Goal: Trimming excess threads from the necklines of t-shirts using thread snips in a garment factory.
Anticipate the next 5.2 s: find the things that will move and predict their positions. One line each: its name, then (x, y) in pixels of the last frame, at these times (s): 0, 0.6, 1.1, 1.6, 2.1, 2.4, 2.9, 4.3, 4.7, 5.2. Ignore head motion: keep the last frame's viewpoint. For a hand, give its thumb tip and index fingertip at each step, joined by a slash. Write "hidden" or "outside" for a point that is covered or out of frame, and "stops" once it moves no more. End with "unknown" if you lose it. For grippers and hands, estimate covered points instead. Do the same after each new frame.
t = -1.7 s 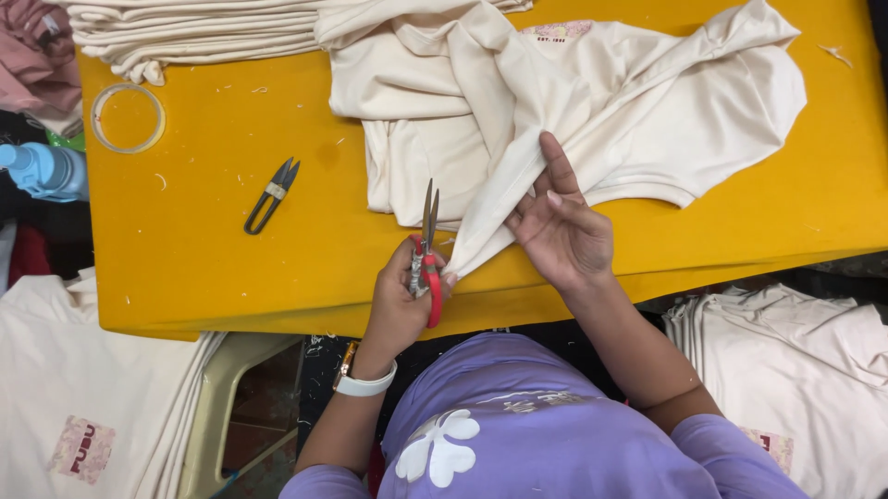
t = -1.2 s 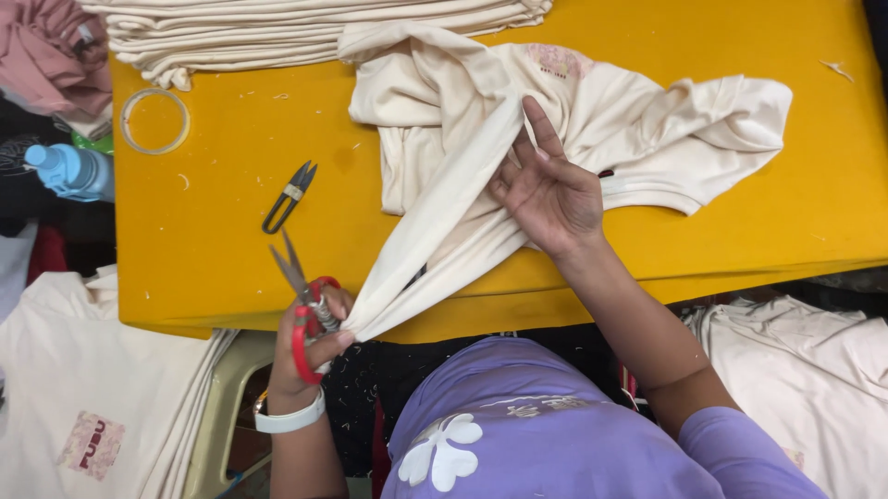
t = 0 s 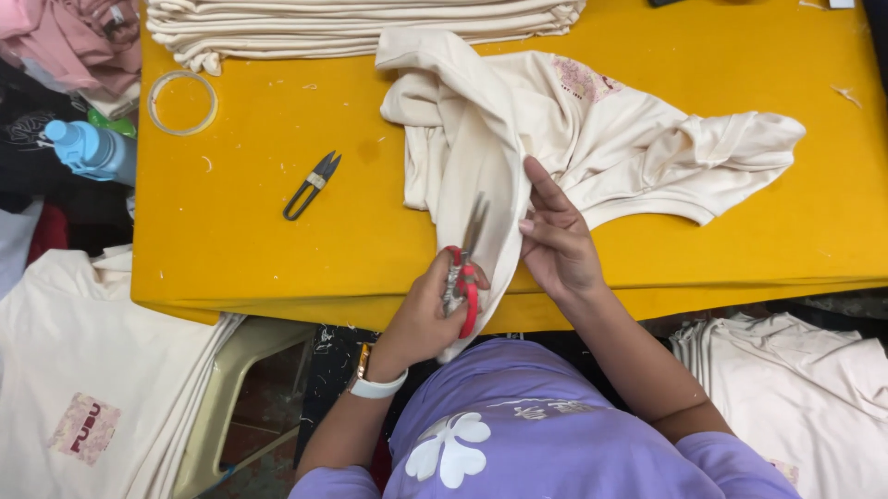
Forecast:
red-handled scissors: (463, 263) (475, 278) (468, 275) (511, 282) (559, 264) (560, 262) (561, 259) (572, 254) stops
cream t-shirt with pink logo: (548, 146) (553, 147) (549, 145) (556, 167) (573, 165) (573, 163) (572, 162) (565, 160) stops
left hand: (476, 298)/(471, 267) (476, 316)/(465, 287) (467, 314)/(457, 280) (503, 315)/(497, 283) (537, 300)/(540, 268) (537, 295)/(544, 260) (533, 295)/(543, 259) (545, 297)/(553, 261) stops
right hand: (519, 226)/(529, 164) (530, 234)/(535, 180) (521, 228)/(514, 187) (638, 196)/(716, 120) (625, 232)/(701, 172) (616, 234)/(688, 177) (622, 230)/(678, 180) (621, 226)/(658, 184) (622, 225)/(643, 195) (616, 228)/(646, 186)

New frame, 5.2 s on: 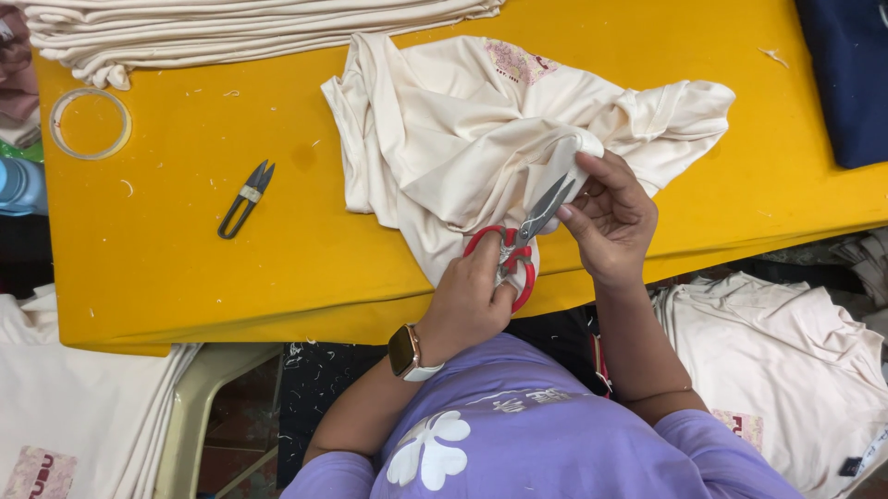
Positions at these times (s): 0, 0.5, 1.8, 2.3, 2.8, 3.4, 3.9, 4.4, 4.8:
red-handled scissors: (520, 238) (524, 233) (517, 239) (519, 240) (524, 231) (447, 168) (521, 96) (534, 37) (509, 216)
cream t-shirt with pink logo: (504, 141) (506, 141) (505, 140) (505, 140) (504, 138) (508, 147) (516, 160) (527, 148) (514, 135)
left hand: (500, 286)/(506, 251) (508, 282)/(507, 239) (497, 286)/(501, 251) (502, 288)/(506, 258) (509, 279)/(511, 245) (449, 201)/(432, 167) (500, 140)/(501, 98) (553, 89)/(548, 6) (517, 245)/(503, 215)
right hand: (563, 207)/(587, 161) (561, 206)/(589, 155) (564, 202)/(590, 156) (563, 205)/(592, 157) (549, 212)/(587, 147) (574, 194)/(604, 118) (603, 178)/(620, 109) (567, 195)/(595, 123) (536, 241)/(545, 180)

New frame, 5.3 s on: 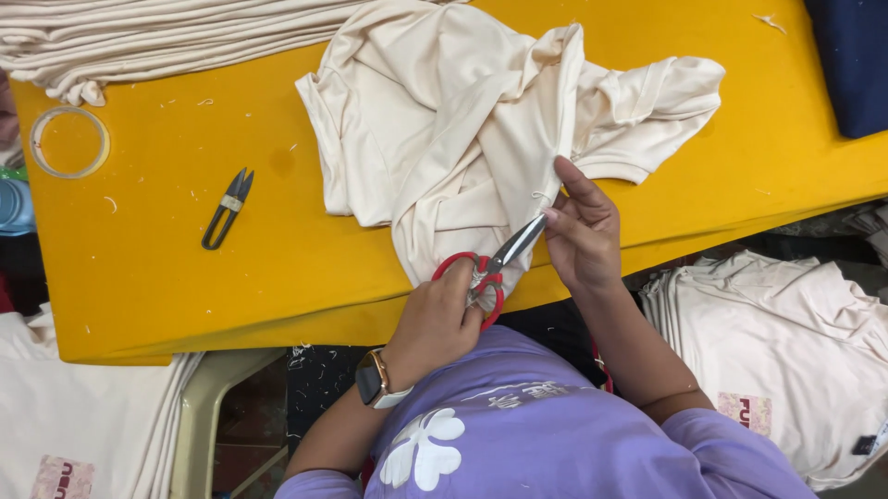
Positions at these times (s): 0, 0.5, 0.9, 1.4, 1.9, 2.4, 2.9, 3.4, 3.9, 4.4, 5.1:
red-handled scissors: (490, 268) (484, 268) (492, 252) (497, 251) (503, 242) (505, 240) (479, 229) (475, 230) (487, 251) (490, 247) (492, 245)
left hand: (472, 306)/(478, 274) (467, 304)/(472, 274) (477, 297)/(478, 265) (481, 296)/(486, 263) (492, 286)/(494, 253) (497, 285)/(496, 250) (493, 261)/(482, 225) (486, 267)/(475, 232) (471, 294)/(473, 262) (474, 293)/(475, 261) (481, 287)/(482, 254)
right hand: (547, 221)/(562, 170) (538, 221)/(574, 160) (529, 229)/(566, 171) (538, 224)/(566, 176) (537, 221)/(566, 170) (530, 226)/(563, 170) (518, 237)/(547, 180) (518, 223)/(537, 170) (530, 224)/(561, 169) stops

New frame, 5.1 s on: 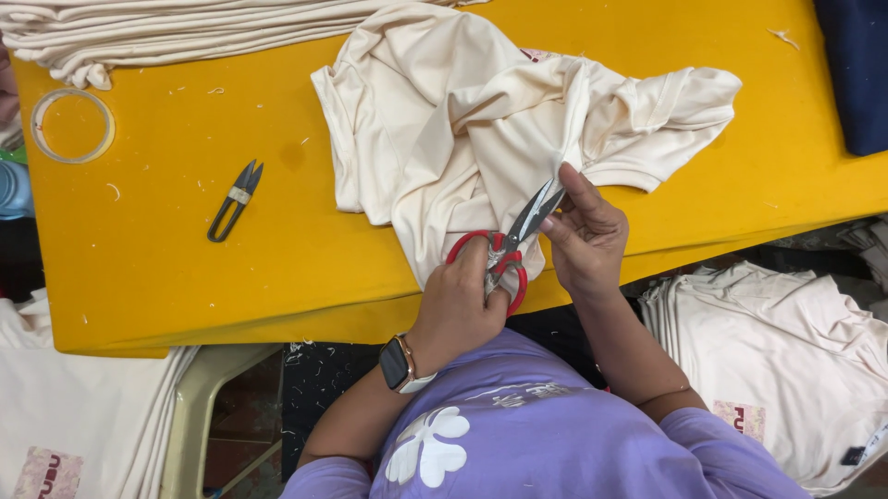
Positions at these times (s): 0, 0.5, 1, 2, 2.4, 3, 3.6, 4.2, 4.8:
red-handled scissors: (505, 247) (506, 246) (508, 249) (505, 246) (510, 240) (503, 244) (506, 241) (497, 239) (460, 223)
left hand: (492, 288)/(494, 255) (493, 288)/(494, 254) (495, 292)/(497, 260) (488, 290)/(495, 261) (500, 285)/(502, 248) (493, 288)/(498, 260) (495, 285)/(502, 252) (493, 287)/(497, 251) (473, 249)/(469, 219)
right hand: (542, 222)/(572, 174) (542, 220)/(574, 170) (546, 215)/(577, 166) (548, 208)/(579, 160) (540, 219)/(574, 162) (543, 215)/(574, 162) (537, 220)/(571, 164) (532, 220)/(566, 162) (517, 235)/(543, 180)

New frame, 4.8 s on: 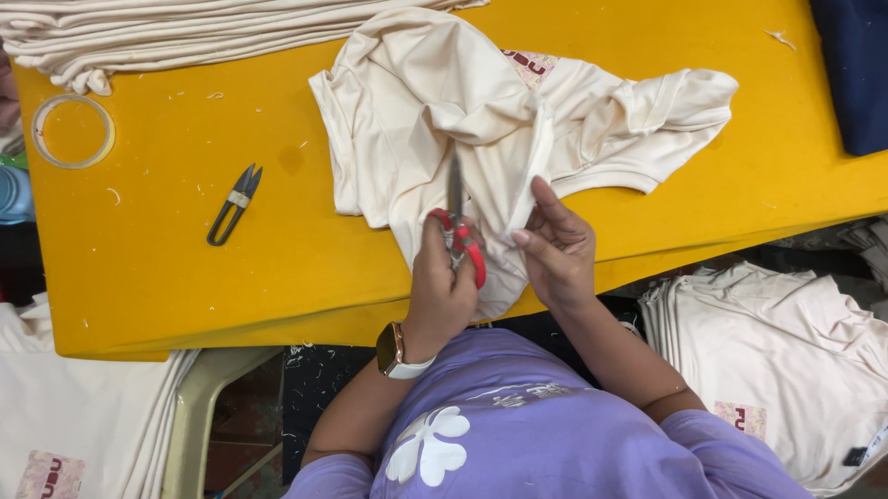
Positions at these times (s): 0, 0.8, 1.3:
left hand: (470, 252)/(466, 222) (491, 247)/(470, 225) (489, 248)/(472, 229)
right hand: (514, 237)/(538, 182) (518, 194)/(538, 136) (512, 206)/(542, 143)

